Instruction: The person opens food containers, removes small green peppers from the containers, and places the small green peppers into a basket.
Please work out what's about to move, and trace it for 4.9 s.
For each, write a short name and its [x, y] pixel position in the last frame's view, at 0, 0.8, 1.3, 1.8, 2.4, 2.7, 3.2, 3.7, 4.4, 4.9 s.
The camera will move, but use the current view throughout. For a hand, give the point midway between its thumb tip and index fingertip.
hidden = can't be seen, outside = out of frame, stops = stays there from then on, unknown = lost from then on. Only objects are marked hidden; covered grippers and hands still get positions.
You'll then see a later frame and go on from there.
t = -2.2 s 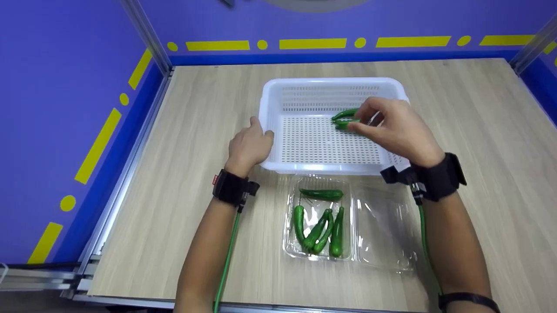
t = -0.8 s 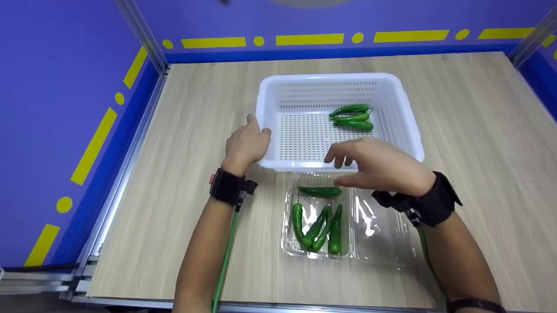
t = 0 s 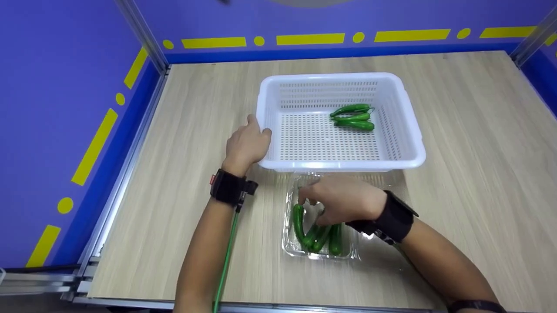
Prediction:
long curved green pepper: [298, 225] [299, 225] [301, 232] [310, 230] [312, 228] [312, 228] [311, 229] [309, 226] [310, 221] [313, 214]
right hand: [313, 216] [311, 214] [311, 220] [319, 216] [320, 213] [317, 216] [320, 216] [321, 213] [321, 210] [321, 204]

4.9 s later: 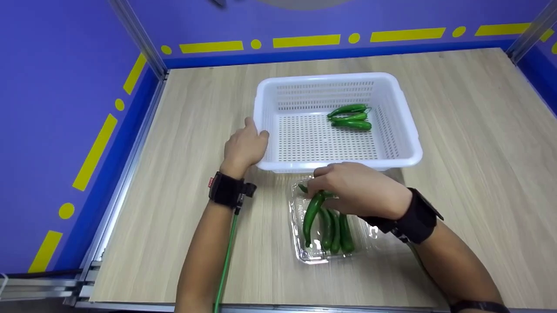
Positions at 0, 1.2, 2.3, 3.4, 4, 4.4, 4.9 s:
long curved green pepper: [311, 214] [306, 162] [333, 117] [362, 91] [371, 85] [371, 86] [366, 89]
right hand: [319, 204] [324, 163] [353, 123] [379, 99] [388, 94] [388, 95] [383, 96]

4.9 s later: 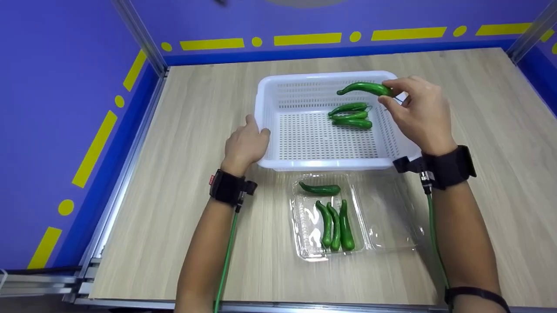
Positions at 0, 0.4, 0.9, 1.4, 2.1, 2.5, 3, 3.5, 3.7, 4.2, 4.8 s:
long curved green pepper: [367, 87] [367, 81] [366, 81] [358, 84] [350, 106] [346, 116] [348, 120] [347, 122] stops
right hand: [384, 94] [384, 88] [384, 87] [375, 90] [366, 109] [364, 123] [370, 131] [371, 126] [371, 126] [367, 121] [359, 112]

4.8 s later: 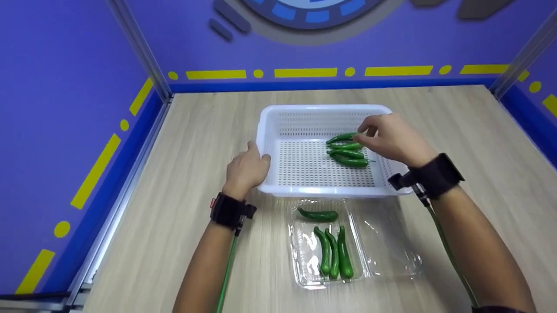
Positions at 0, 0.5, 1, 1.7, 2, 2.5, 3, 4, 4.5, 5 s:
right hand: [358, 142] [340, 197] [327, 239] [327, 232] [327, 228] [327, 224] [330, 227] [331, 226] [330, 227] [327, 230]

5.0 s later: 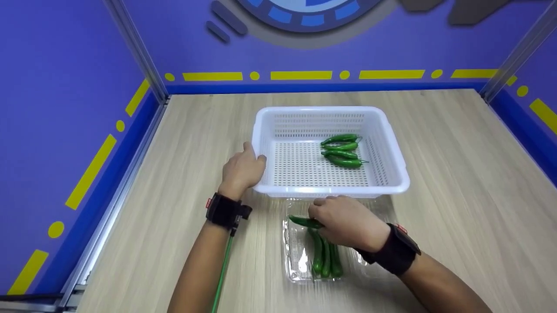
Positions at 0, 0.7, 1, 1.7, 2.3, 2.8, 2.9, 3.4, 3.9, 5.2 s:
short dark green pepper: [309, 223] [308, 223] [309, 220] [308, 216] [311, 214] [311, 212] [311, 212] [310, 213] [311, 213] [320, 197]
right hand: [321, 229] [324, 229] [326, 227] [323, 224] [324, 219] [322, 218] [322, 218] [325, 218] [323, 218] [329, 202]

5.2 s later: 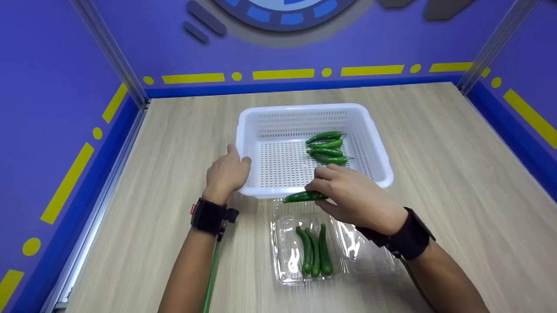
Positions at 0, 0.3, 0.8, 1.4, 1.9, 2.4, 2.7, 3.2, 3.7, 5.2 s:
short dark green pepper: [305, 197] [310, 188] [316, 180] [324, 169] [331, 154] [330, 149] [328, 150] [328, 152] [327, 154] [322, 156]
right hand: [315, 201] [319, 193] [325, 184] [334, 174] [339, 160] stops

